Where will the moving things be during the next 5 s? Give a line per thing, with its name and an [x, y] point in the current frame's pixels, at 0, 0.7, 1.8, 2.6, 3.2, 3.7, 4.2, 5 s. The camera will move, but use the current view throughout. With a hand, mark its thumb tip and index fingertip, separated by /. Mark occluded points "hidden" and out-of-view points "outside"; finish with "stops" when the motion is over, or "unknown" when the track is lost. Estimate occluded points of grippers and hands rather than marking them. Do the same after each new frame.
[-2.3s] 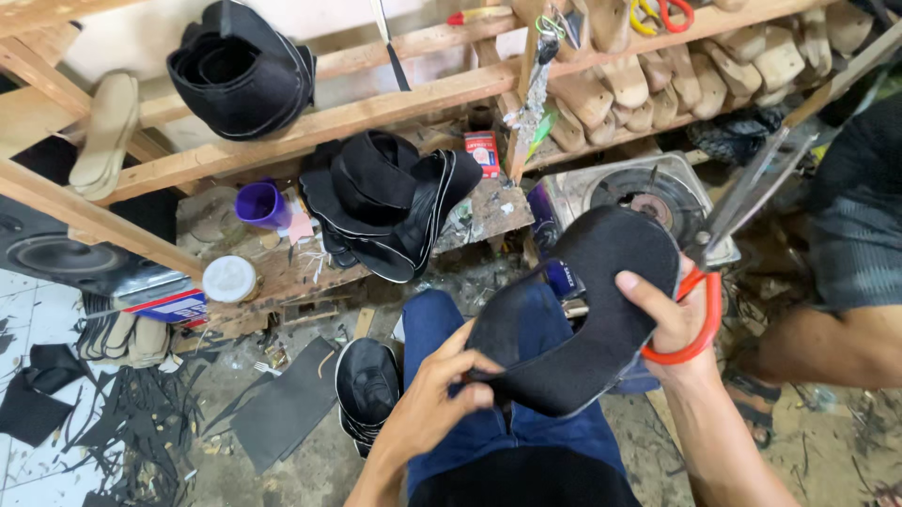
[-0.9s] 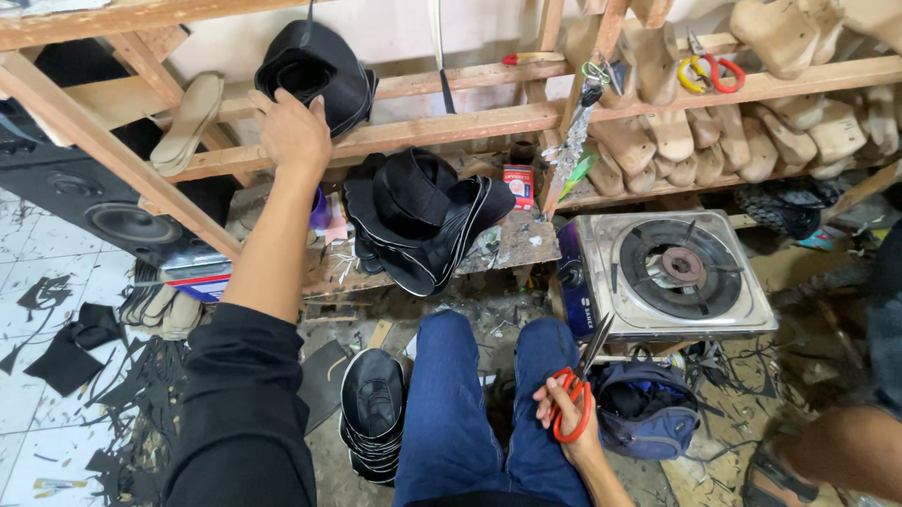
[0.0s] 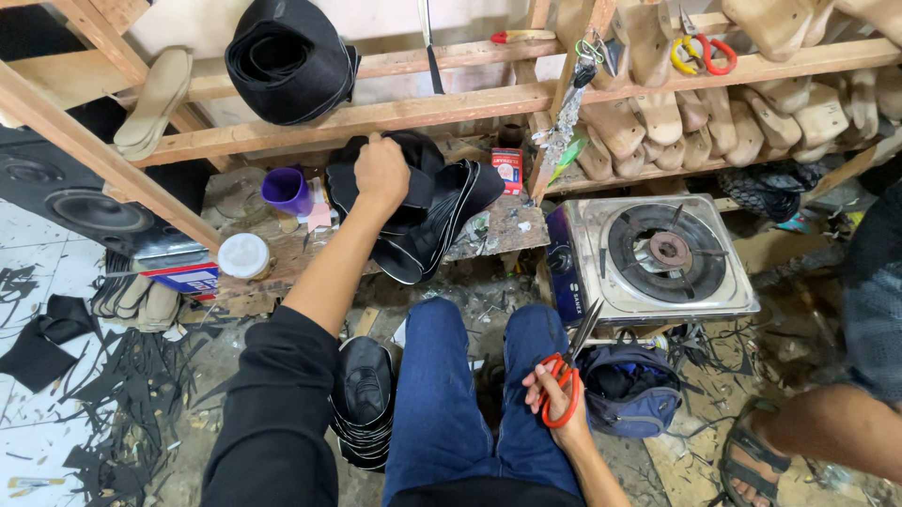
red-handled scissors: [567, 369] [563, 370] [622, 334] [635, 362] [575, 356] stops
black shoe upper with thin white edge: [402, 176] [419, 237] [513, 425] [527, 418] [544, 422] [552, 424] [559, 429] [555, 438]
left hand: [400, 144]/[391, 151] [405, 264]/[409, 233] [512, 366]/[513, 319] [521, 354]/[520, 316] [515, 346]/[521, 313] [530, 387]/[523, 307] [533, 381]/[529, 310] [541, 390]/[538, 337]
right hand: [540, 364]/[537, 369] [537, 367]/[537, 375] [556, 352]/[591, 331] [566, 354]/[606, 337] [553, 371]/[571, 341] [561, 373]/[571, 350] [569, 373]/[586, 351] [564, 372]/[584, 362]

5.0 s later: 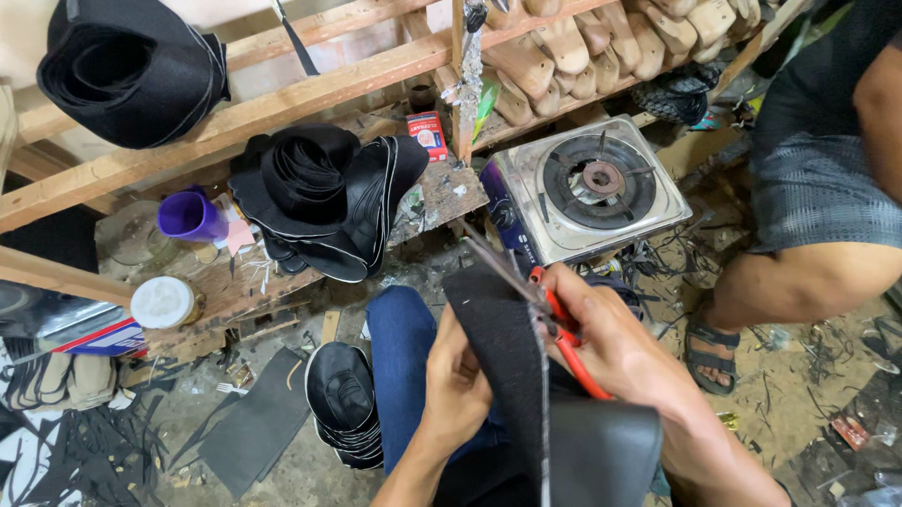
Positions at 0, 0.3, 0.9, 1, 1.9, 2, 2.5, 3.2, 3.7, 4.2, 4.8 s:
red-handled scissors: [548, 313] [546, 313] [555, 316] [554, 322] [544, 322] [542, 327] [564, 310] [611, 308] hidden hidden [610, 333]
black shoe upper with thin white edge: [543, 394] [543, 394] [513, 381] [513, 382] [519, 392] [517, 394] [504, 384] [508, 372] [498, 373] [483, 373] [495, 359]
left hand: [518, 353]/[503, 302] [510, 352]/[506, 311] [502, 339]/[488, 297] [499, 340]/[487, 297] [501, 342]/[492, 314] [502, 341]/[497, 320] [498, 330]/[487, 303] [500, 326]/[487, 292] [492, 328]/[479, 318] [483, 322]/[457, 340] [477, 302]/[456, 254]
right hand: [535, 331]/[552, 315] [544, 337]/[549, 311] [530, 337]/[546, 320] [537, 342]/[532, 302] [532, 349]/[542, 317] [528, 353]/[533, 317] [542, 337]/[556, 304] [556, 315]/[580, 298] [844, 451]/[891, 436] outside [590, 367]/[628, 323]

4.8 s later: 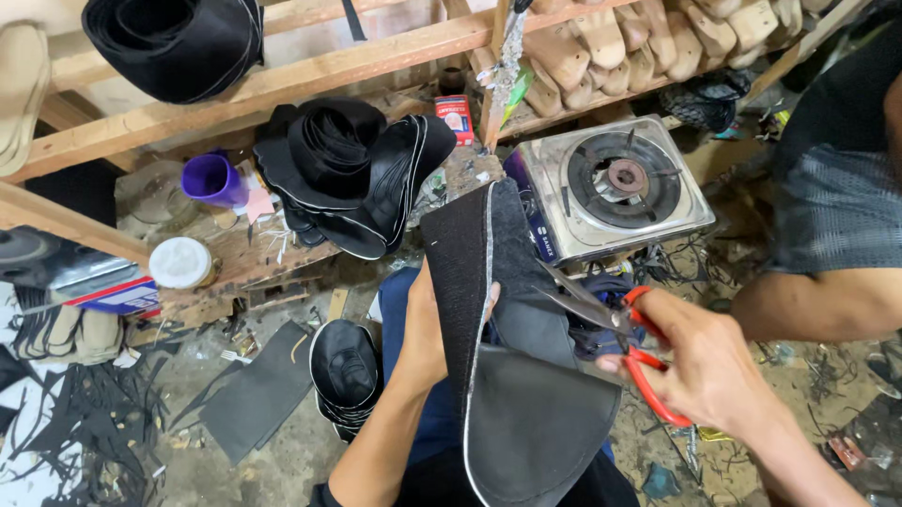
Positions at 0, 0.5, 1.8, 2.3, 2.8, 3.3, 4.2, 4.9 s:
red-handled scissors: [626, 330] [633, 311] [598, 319] [637, 346] [595, 310] [595, 310] [590, 308] [586, 308]
black shoe upper with thin white edge: [510, 345] [500, 343] [508, 359] [520, 323] [502, 347] [498, 346] [491, 348] [496, 362]
left hand: [496, 287]/[479, 237] [484, 290]/[467, 251] [497, 304]/[474, 325] [480, 288]/[450, 255] [479, 293]/[441, 253] [481, 294]/[443, 248] [469, 288]/[441, 251] [493, 295]/[469, 257]
right hand: [603, 361]/[644, 322] [614, 350]/[661, 292] [580, 342]/[626, 317] [587, 343]/[619, 305] [590, 344]/[620, 303] [587, 337]/[620, 302] [598, 328]/[615, 302] [595, 322]/[613, 304]

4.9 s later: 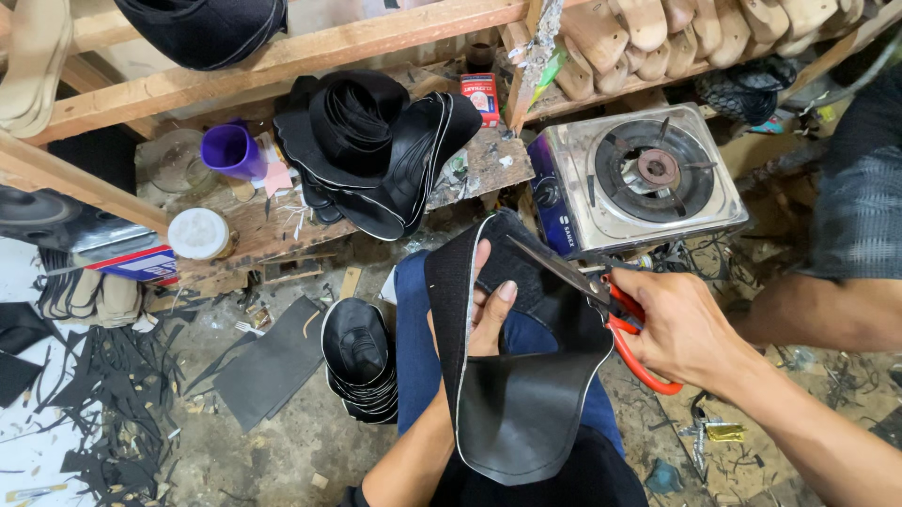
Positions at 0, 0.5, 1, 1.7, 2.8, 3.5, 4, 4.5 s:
red-handled scissors: [606, 303] [608, 299] [620, 298] [609, 283] [630, 272] [626, 273] [616, 284] [709, 269]
black shoe upper with thin white edge: [510, 352] [523, 359] [505, 344] [505, 326] [412, 311] [440, 314] [484, 331] [531, 326]
left hand: [511, 284]/[488, 244] [516, 290]/[523, 288] [501, 276]/[477, 228] [495, 293]/[471, 232] [490, 301]/[472, 228] [504, 307]/[488, 236] [507, 320]/[492, 256] [480, 287]/[440, 234]
right hand: [615, 318]/[635, 301] [615, 323]/[637, 297] [603, 321]/[633, 310] [587, 312]/[634, 263] [607, 299]/[665, 254] [607, 297]/[664, 254] [601, 310]/[656, 274] [688, 294]/[637, 287]

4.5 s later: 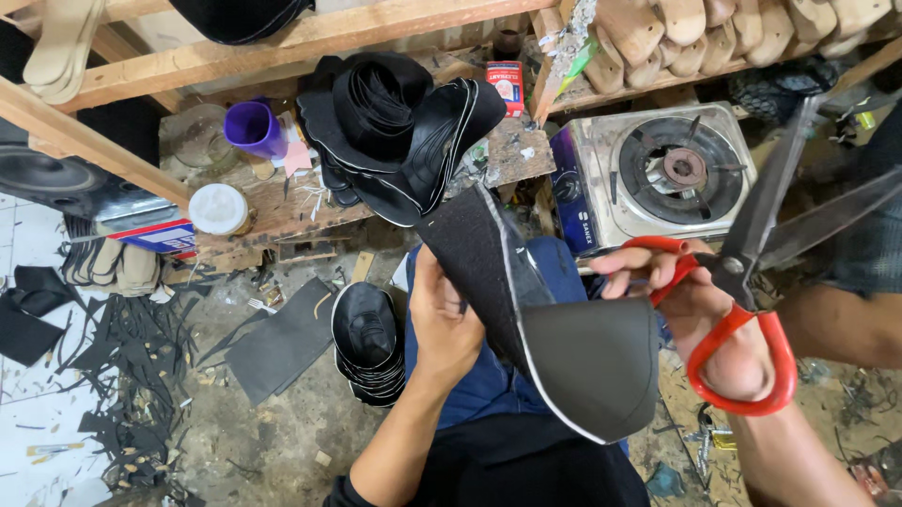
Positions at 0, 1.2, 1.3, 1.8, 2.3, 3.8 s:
red-handled scissors: [733, 275] [583, 283] [571, 294] [567, 295] [540, 290] [570, 255]
black shoe upper with thin white edge: [543, 321] [299, 35] outside outside hidden hidden
black shoe upper with cream edge: hidden hidden hidden hidden [379, 109] [450, 290]
left hand: [493, 279]/[456, 223] [301, 164]/[269, 170] [264, 97]/[233, 105] [371, 73]/[350, 45] [397, 131]/[382, 114] [480, 270]/[450, 261]
right hand: [709, 299]/[655, 289] [555, 285]/[566, 284] [545, 300]/[555, 297] [539, 299]/[551, 297] [513, 296]/[524, 294] [526, 271]/[537, 257]

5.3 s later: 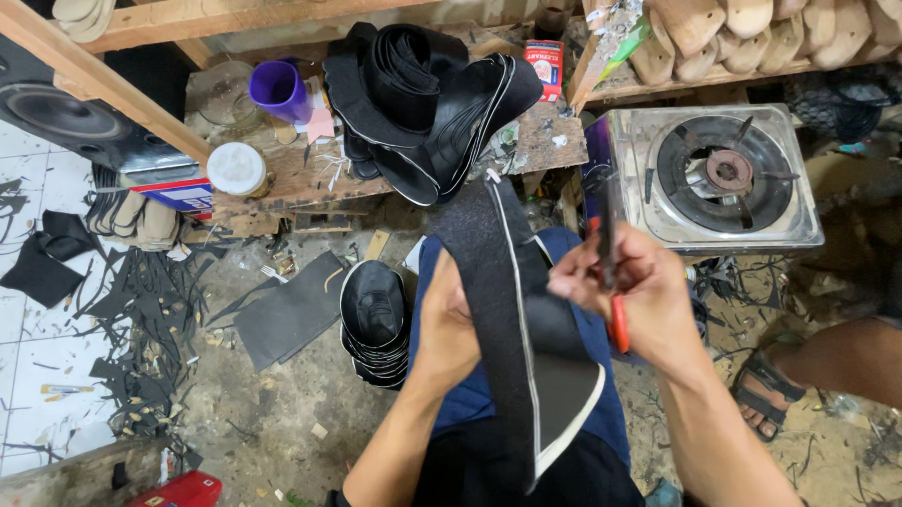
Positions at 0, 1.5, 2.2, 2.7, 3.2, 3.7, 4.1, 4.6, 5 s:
red-handled scissors: [609, 275] [572, 285] [566, 297] [570, 298] [569, 298] [566, 288] [566, 289] [567, 293] [571, 275]
black shoe upper with cream edge: [519, 324] [482, 303] [484, 310] [495, 296] [471, 319] [473, 325] [478, 321] [475, 314] [466, 282]
left hand: [521, 309]/[478, 225] [483, 285]/[441, 219] [489, 281]/[437, 218] [458, 269]/[447, 243] [464, 266]/[421, 220] [490, 280]/[455, 229] [482, 274]/[457, 226] [487, 281]/[466, 235] [460, 274]/[429, 227]
right hand: [561, 289]/[594, 266] [561, 325]/[592, 264] [557, 314]/[590, 297] [563, 313]/[593, 305] [561, 328]/[590, 298] [549, 323]/[591, 288] [546, 323]/[593, 293] [541, 323]/[590, 304] [550, 309]/[589, 259]

